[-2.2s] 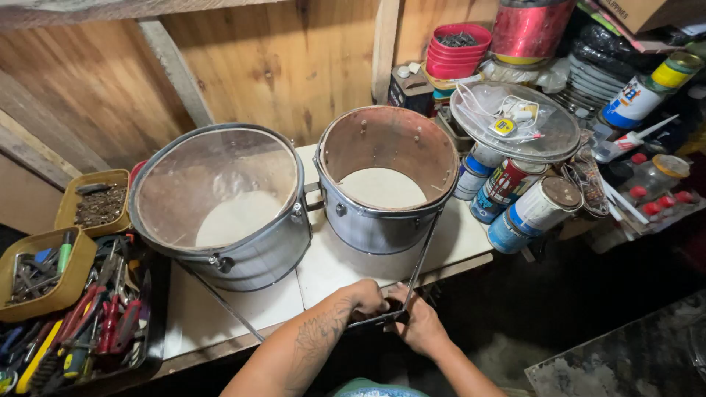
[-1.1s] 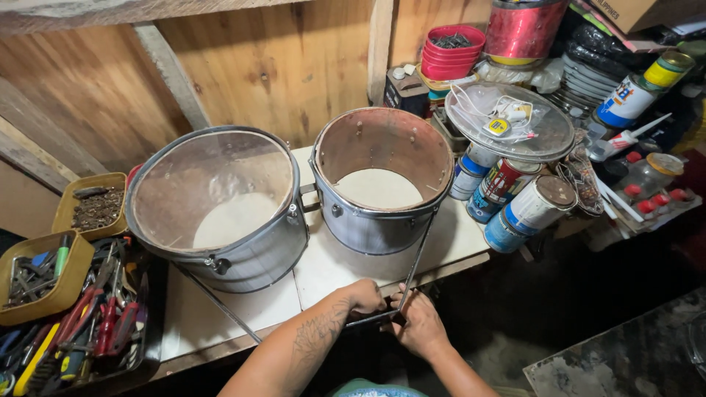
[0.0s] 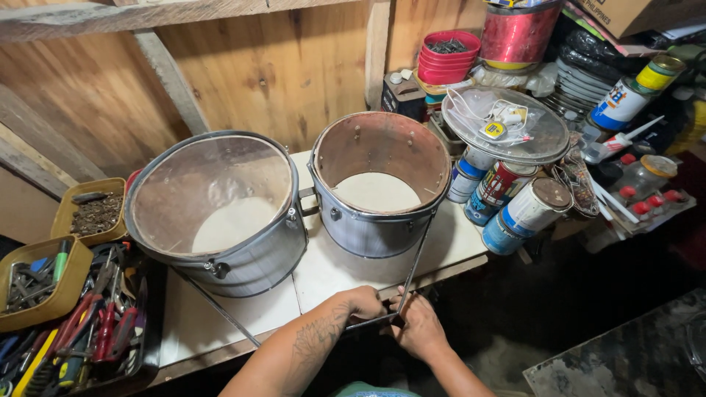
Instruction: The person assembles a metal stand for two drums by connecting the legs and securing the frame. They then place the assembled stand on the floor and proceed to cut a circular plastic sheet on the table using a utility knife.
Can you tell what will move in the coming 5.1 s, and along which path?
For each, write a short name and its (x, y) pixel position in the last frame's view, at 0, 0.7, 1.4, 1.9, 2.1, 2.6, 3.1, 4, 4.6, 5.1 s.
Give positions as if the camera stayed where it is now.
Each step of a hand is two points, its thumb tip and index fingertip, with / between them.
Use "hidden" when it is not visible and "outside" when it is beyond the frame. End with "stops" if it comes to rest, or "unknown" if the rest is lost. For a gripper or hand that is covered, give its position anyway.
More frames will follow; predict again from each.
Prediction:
left hand: (386, 317)/(377, 315) (381, 313)/(373, 311) (384, 316)/(375, 315) (387, 318)/(376, 317) (382, 322)/(384, 316) (382, 310)/(374, 310) (375, 319)/(373, 314) (383, 303)/(370, 316) (383, 303)/(369, 317) (374, 309)/(375, 313)
right hand: (386, 321)/(390, 304) (388, 323)/(391, 303) (388, 322)/(389, 302) (382, 325)/(391, 303) (387, 320)/(388, 303) (391, 321)/(390, 303) (382, 333)/(382, 318) (380, 334)/(389, 322) (378, 335)/(380, 324) (380, 333)/(379, 319)

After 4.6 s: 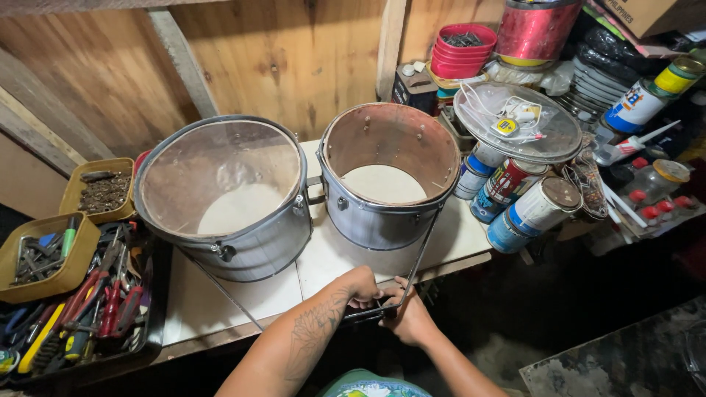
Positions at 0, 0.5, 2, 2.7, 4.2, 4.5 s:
metal drum stand frame: (360, 314) (358, 315) (360, 319) (360, 316) (340, 320) (337, 319)
left hand: (386, 293)/(371, 306) (376, 299)/(377, 303) (387, 310)/(385, 308) (386, 312)/(385, 309) (291, 356)/(284, 311) (291, 334)/(282, 319)
right hand: (380, 325)/(382, 313) (381, 323)/(381, 308) (385, 312)/(392, 310) (382, 314)/(393, 311) (301, 313)/(308, 313) (286, 314)/(291, 320)

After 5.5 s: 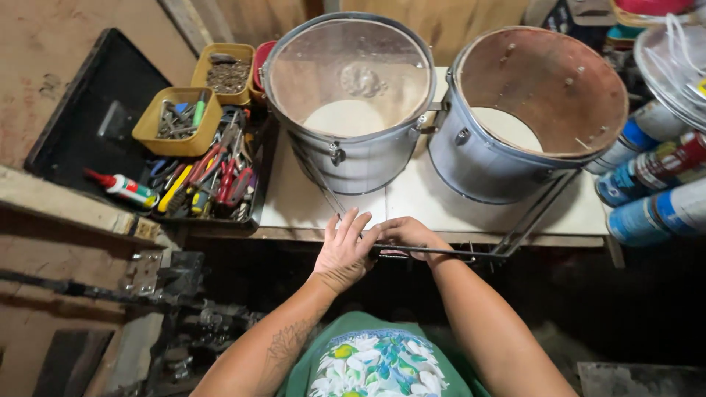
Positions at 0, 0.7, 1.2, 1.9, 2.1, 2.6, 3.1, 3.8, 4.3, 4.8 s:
metal drum stand frame: (425, 250) (428, 240) (425, 217) (422, 210) (426, 211) (424, 211) (421, 220) (417, 224) (406, 227) (405, 233)
large gray drum with clear head: (349, 101) (349, 101) (370, 72) (367, 64) (368, 65) (367, 62) stops
smaller open gray drum shell: (525, 112) (525, 112) (539, 90) (534, 92) (535, 93) (535, 90) (538, 88) (542, 87) (542, 86) (550, 86)
left hand: (373, 247)/(382, 225) (378, 237)/(375, 224) (366, 208)/(375, 196) (374, 207)/(372, 185) (374, 215)/(372, 187) (371, 216)/(370, 188) (370, 217)/(368, 196) (370, 211)/(368, 205) (368, 211)/(369, 207) (365, 223)/(372, 212)
right hand: (376, 237)/(374, 231) (373, 230)/(371, 225) (376, 205)/(372, 201) (372, 192)/(374, 186) (382, 187)/(379, 185) (376, 196)/(374, 187) (382, 193)/(377, 187) (390, 171)/(387, 171) (371, 203)/(373, 209) (372, 211)/(372, 214)

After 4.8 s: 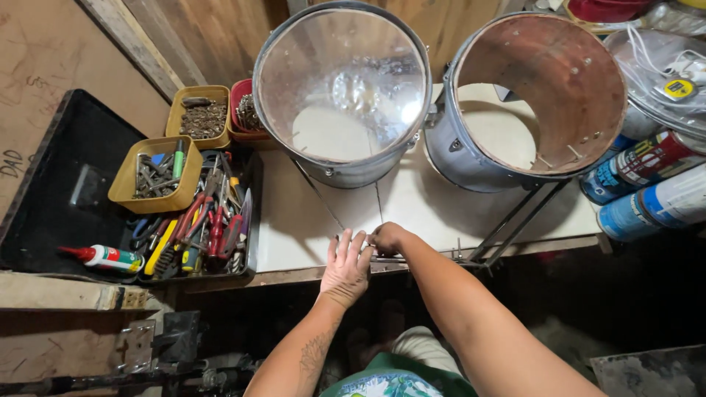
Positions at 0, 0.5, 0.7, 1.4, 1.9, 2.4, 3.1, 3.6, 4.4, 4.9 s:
smaller open gray drum shell: (526, 101) (530, 101) (539, 104) (540, 105) (530, 101) stops
left hand: (365, 260)/(371, 248) (378, 290)/(370, 252) (380, 303)/(371, 259) (379, 255)/(363, 271) (379, 264)/(372, 263) (377, 258)/(358, 252) (377, 260)/(362, 253) (377, 259)/(363, 253) (373, 261)/(364, 254) (371, 260)/(366, 252)
right hand: (368, 241)/(368, 243) (367, 245)/(371, 247) (367, 246)/(370, 246) (367, 245)/(371, 245) (369, 245)/(370, 245) (377, 231)/(378, 231) (381, 228)/(381, 239) (378, 229)/(381, 237) (372, 241)/(374, 241) (365, 243)/(374, 242)

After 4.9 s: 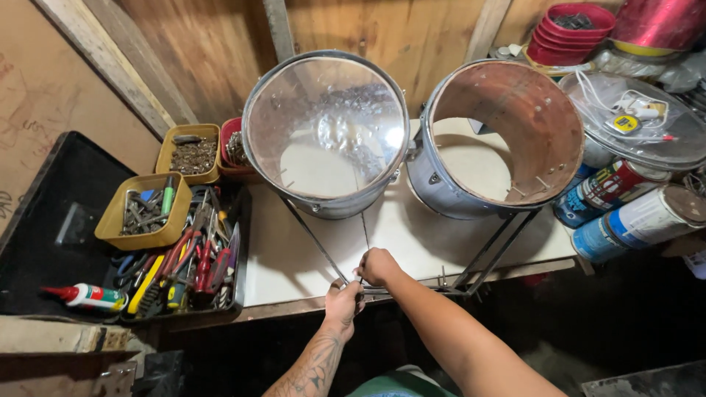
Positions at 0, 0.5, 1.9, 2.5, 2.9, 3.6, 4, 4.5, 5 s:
right hand: (352, 271)/(362, 271) (362, 252)/(365, 263) (367, 251)/(364, 263) (366, 252)/(363, 266) (365, 254)/(363, 268) (368, 262)/(365, 273) (367, 267)/(365, 274) (366, 264)/(364, 273) (363, 262)/(361, 274)

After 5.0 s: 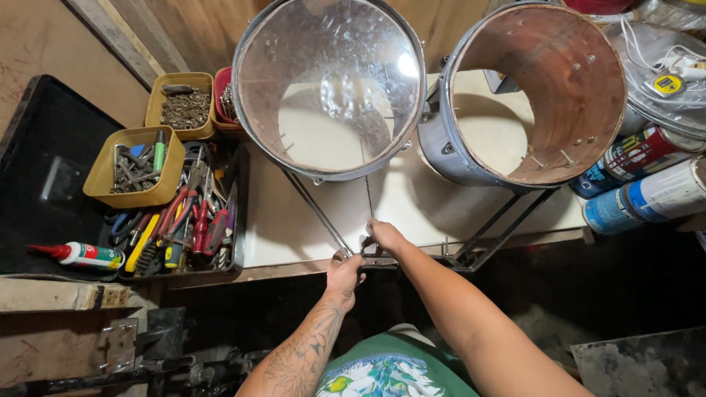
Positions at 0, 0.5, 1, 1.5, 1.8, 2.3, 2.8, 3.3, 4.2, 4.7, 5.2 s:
metal drum stand frame: (396, 264) (396, 262) (392, 259) (405, 250) (412, 249) (429, 249) (419, 247) (406, 238) (421, 244) (421, 238) (413, 235)
large gray drum with clear head: (329, 86) (330, 86) (327, 85) (320, 114) (320, 115) (320, 119) (335, 115) (333, 114) (334, 109) (344, 105) (344, 107)
smaller open gray drum shell: (525, 96) (524, 96) (516, 94) (491, 115) (490, 118) (495, 119) (508, 115) (500, 110) (507, 104) (514, 101) (502, 125)
left hand: (365, 261)/(355, 253) (366, 261)/(355, 253) (364, 253)/(352, 249) (375, 241)/(366, 253) (376, 241)/(367, 253) (373, 238)/(362, 247) (358, 230)/(348, 234) (349, 230)/(337, 236) (356, 235)/(368, 242) (356, 237)/(368, 241) (382, 265)/(371, 261)
right hand: (364, 225)/(362, 237) (367, 221)/(367, 235) (358, 223)/(365, 221) (372, 213)/(376, 206) (373, 246)/(382, 242) (390, 269)/(383, 238) (461, 282)/(459, 247) (503, 300)/(495, 273) (524, 179)/(515, 191) (505, 179)/(500, 199) (500, 170)/(496, 192)

